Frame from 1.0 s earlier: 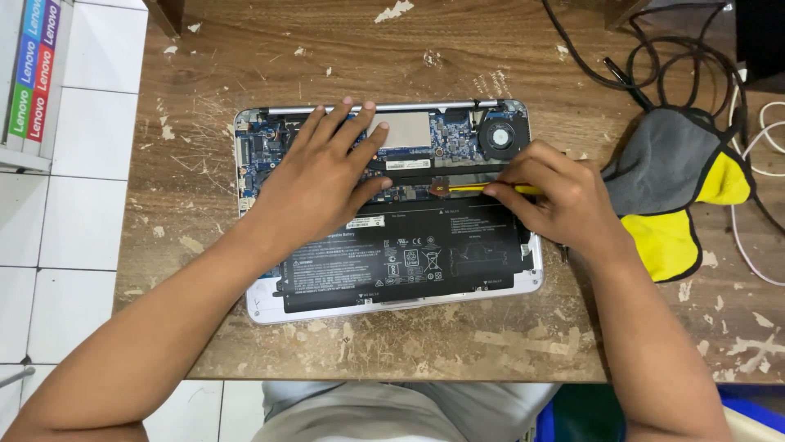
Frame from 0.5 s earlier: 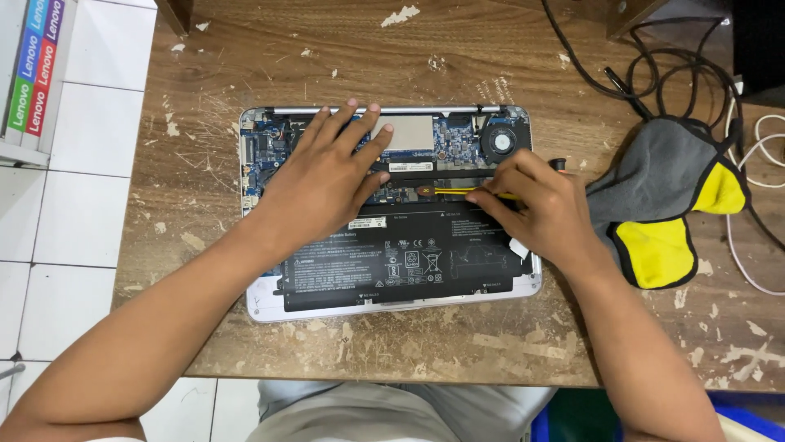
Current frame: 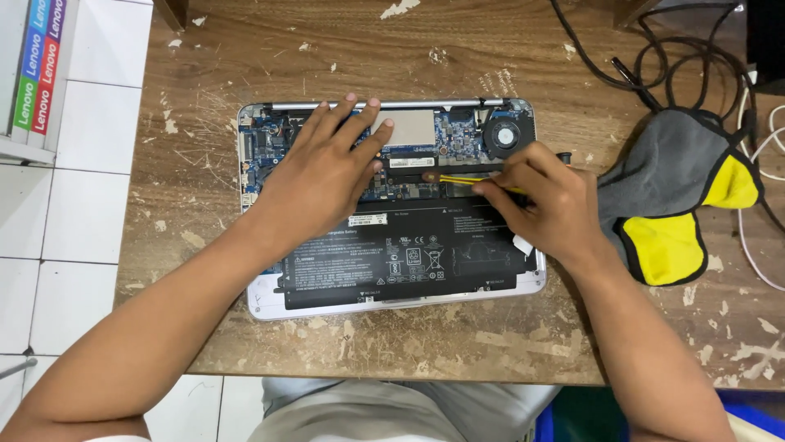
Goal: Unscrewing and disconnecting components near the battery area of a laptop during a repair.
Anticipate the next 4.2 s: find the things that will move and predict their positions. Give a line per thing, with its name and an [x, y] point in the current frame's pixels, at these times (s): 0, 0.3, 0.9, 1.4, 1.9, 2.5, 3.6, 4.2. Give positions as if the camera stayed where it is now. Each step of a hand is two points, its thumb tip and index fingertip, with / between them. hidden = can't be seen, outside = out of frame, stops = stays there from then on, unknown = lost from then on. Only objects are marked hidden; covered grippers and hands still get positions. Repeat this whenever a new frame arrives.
small yellow-handled brush: [473, 183] [468, 193] [470, 188] [474, 195] [479, 184] [453, 199] [438, 212] [455, 213]
left hand: [376, 167]/[390, 133] [387, 177]/[391, 131] [381, 169]/[392, 130] [380, 168]/[391, 130] [379, 169]/[389, 131] [363, 179]/[389, 151] [367, 181]/[391, 156] [387, 209]/[390, 153]
right hand: [483, 178]/[501, 189] [475, 184]/[494, 194] [476, 185]/[499, 196] [477, 191]/[497, 198] [483, 180]/[501, 187] [463, 197]/[465, 196] [447, 207]/[455, 210] [463, 208]/[474, 210]

